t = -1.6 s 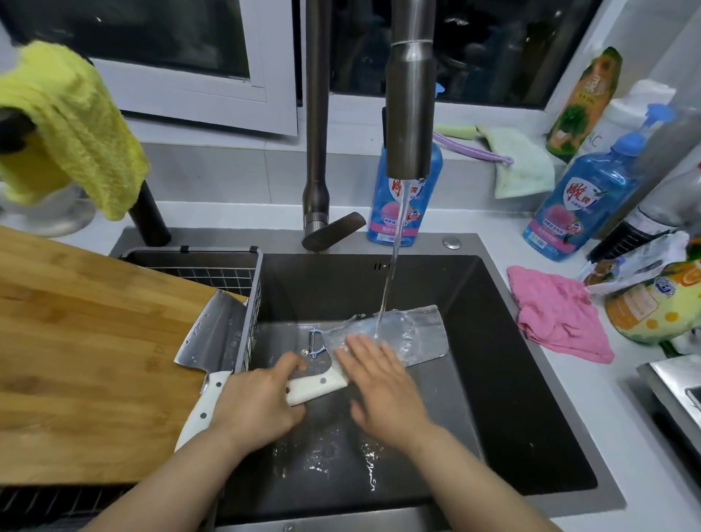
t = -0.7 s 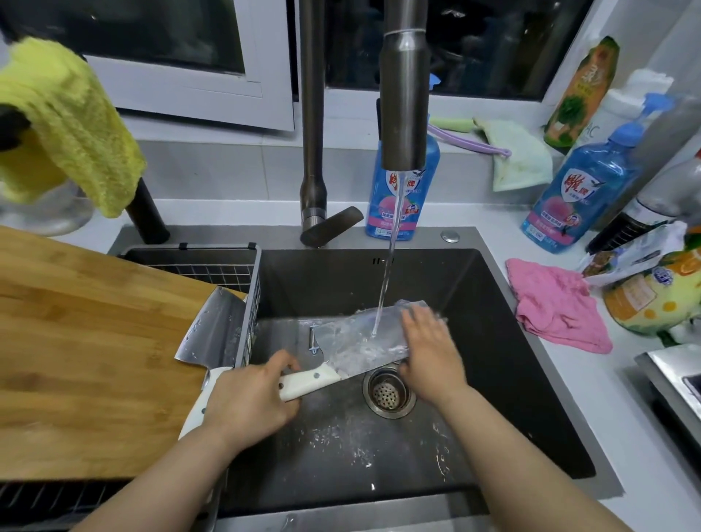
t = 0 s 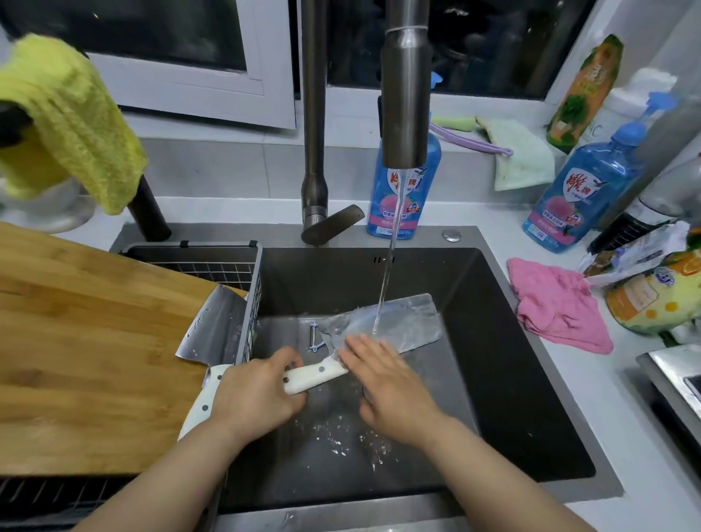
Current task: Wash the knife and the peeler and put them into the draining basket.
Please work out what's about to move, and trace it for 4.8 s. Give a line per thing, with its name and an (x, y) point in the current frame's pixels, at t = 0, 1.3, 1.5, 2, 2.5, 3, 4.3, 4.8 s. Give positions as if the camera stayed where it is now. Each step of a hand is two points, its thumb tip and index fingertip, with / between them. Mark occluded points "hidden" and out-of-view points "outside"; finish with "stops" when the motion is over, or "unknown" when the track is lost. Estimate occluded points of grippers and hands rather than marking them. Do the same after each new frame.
white-handled cleaver: (342, 342) (337, 351) (338, 355) (338, 354) (267, 329) (168, 349) (203, 352) (203, 355)
left hand: (303, 374)/(300, 350) (304, 382)/(296, 357) (297, 380)/(292, 356) (294, 382)/(288, 358) (241, 372)/(223, 354) (117, 399)/(110, 375) (173, 396)/(160, 373) (177, 402)/(174, 378)
right hand: (364, 412)/(346, 347) (368, 428)/(351, 351) (379, 374)/(375, 311) (390, 364)/(390, 311) (372, 363)/(364, 327) (246, 380)/(222, 337) (254, 382)/(223, 342) (253, 385)/(221, 342)

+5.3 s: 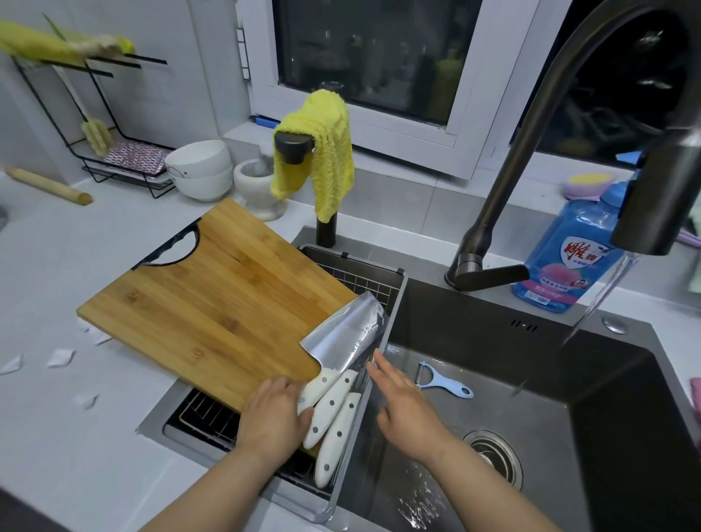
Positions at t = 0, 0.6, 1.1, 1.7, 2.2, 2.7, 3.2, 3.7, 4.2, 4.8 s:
light blue peeler: (442, 382) (442, 382) (442, 382) (442, 382) (431, 377) (430, 385) (512, 411) (522, 406) (521, 392) (513, 394)
left hand: (315, 389)/(313, 365) (289, 411)/(291, 387) (243, 367)/(250, 354) (391, 370)/(397, 334) (384, 356)/(386, 350) (383, 375)/(384, 363) (485, 427)/(490, 447) (488, 420)/(496, 438) (488, 408)/(500, 425) (485, 408)/(491, 403)
right hand: (383, 402)/(364, 351) (383, 405)/(365, 352) (361, 367)/(346, 345) (420, 405)/(421, 394) (440, 375)/(439, 369) (429, 393)/(419, 389) (502, 394)/(489, 402) (501, 395)/(497, 396) (487, 397)/(490, 397) (491, 395)/(499, 393)

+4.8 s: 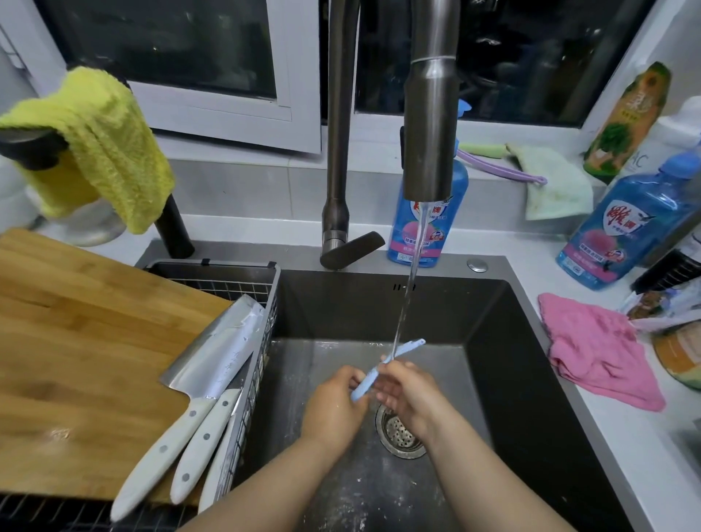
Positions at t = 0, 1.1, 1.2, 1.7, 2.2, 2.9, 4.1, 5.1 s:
light blue peeler: (384, 364) (394, 377) (390, 374) (397, 361) (396, 353) (390, 360) (189, 371) (115, 517)
left hand: (367, 384)/(371, 378) (390, 385)/(390, 401) (385, 381)/(387, 399) (391, 355)/(393, 373) (383, 361)/(396, 366) (371, 375)/(366, 378) (164, 373)/(171, 373) (116, 486)/(130, 490)
right hand: (374, 368)/(378, 364) (391, 348)/(389, 370) (380, 357)/(386, 368) (390, 343)/(380, 363) (392, 344)/(389, 355) (371, 370)/(366, 382) (333, 326)/(349, 302) (321, 286)/(353, 239)

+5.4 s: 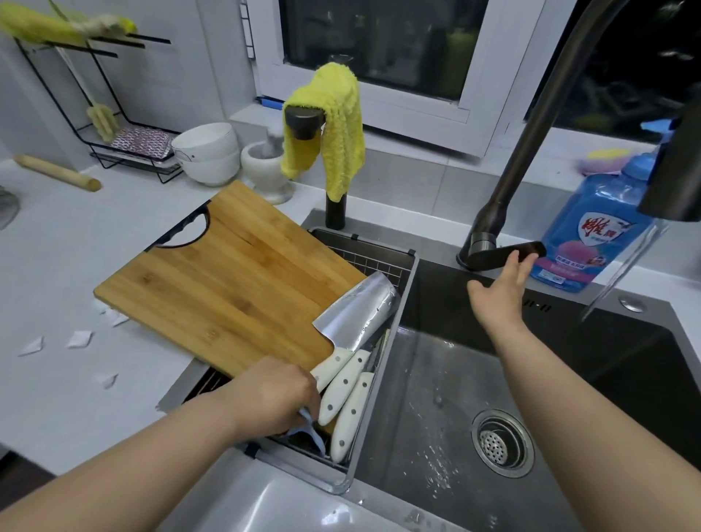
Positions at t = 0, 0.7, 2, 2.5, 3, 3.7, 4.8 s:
white-handled cleaver: (345, 337) (345, 337) (345, 337) (341, 334) (343, 335) (349, 267) (494, 369)
light blue peeler: (308, 424) (312, 416) (284, 405) (229, 389) (240, 394) hidden (207, 397)
left hand: (308, 416)/(318, 421) (353, 376)/(358, 358) (275, 383)/(287, 372) (223, 382)/(225, 399) (252, 409)/(245, 392) (245, 375)/(248, 381) (265, 419)/(263, 439)
right hand: (472, 282)/(512, 246) (474, 281)/(514, 241) (369, 344)/(362, 328) (309, 369)/(295, 354) (299, 451)/(296, 410) (324, 272)/(314, 268) (514, 285)/(513, 305)

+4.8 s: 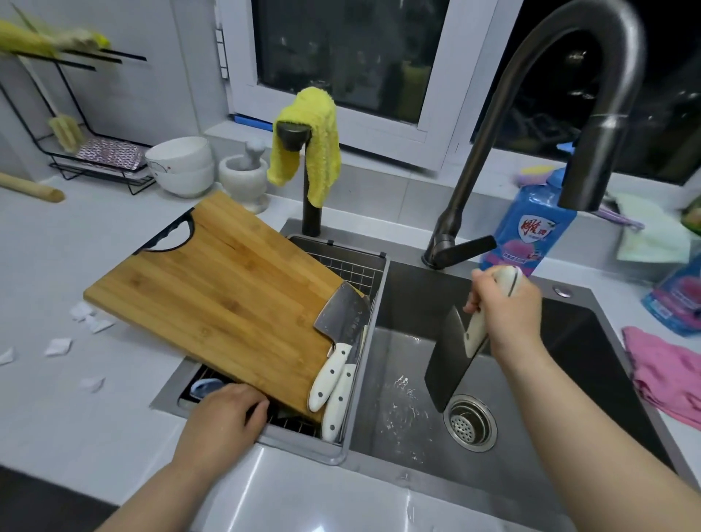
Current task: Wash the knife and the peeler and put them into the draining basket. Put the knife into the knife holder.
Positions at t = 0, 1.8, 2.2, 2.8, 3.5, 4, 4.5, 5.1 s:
white-handled cleaver: (461, 340) hidden hidden hidden hidden outside outside outside

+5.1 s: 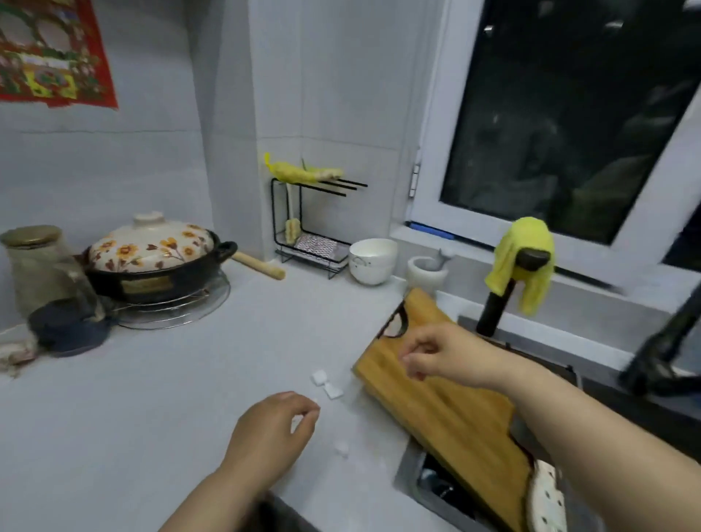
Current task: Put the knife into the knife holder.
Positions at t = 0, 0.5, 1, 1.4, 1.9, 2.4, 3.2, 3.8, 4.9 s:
white-handled cleaver: hidden (555, 453) (546, 448) (555, 414) (534, 373) (189, 241) outside outside outside
left hand: (325, 398)/(329, 393) (463, 487)/(461, 499) (456, 481)/(455, 497) (458, 484)/(456, 501) (342, 426)/(334, 411) outside outside outside outside
right hand: (399, 363)/(400, 367) (555, 511)/(526, 482) outside/(546, 523) (540, 413)/(533, 394) (515, 272)/(526, 287) (173, 112)/(178, 122) outside outside outside

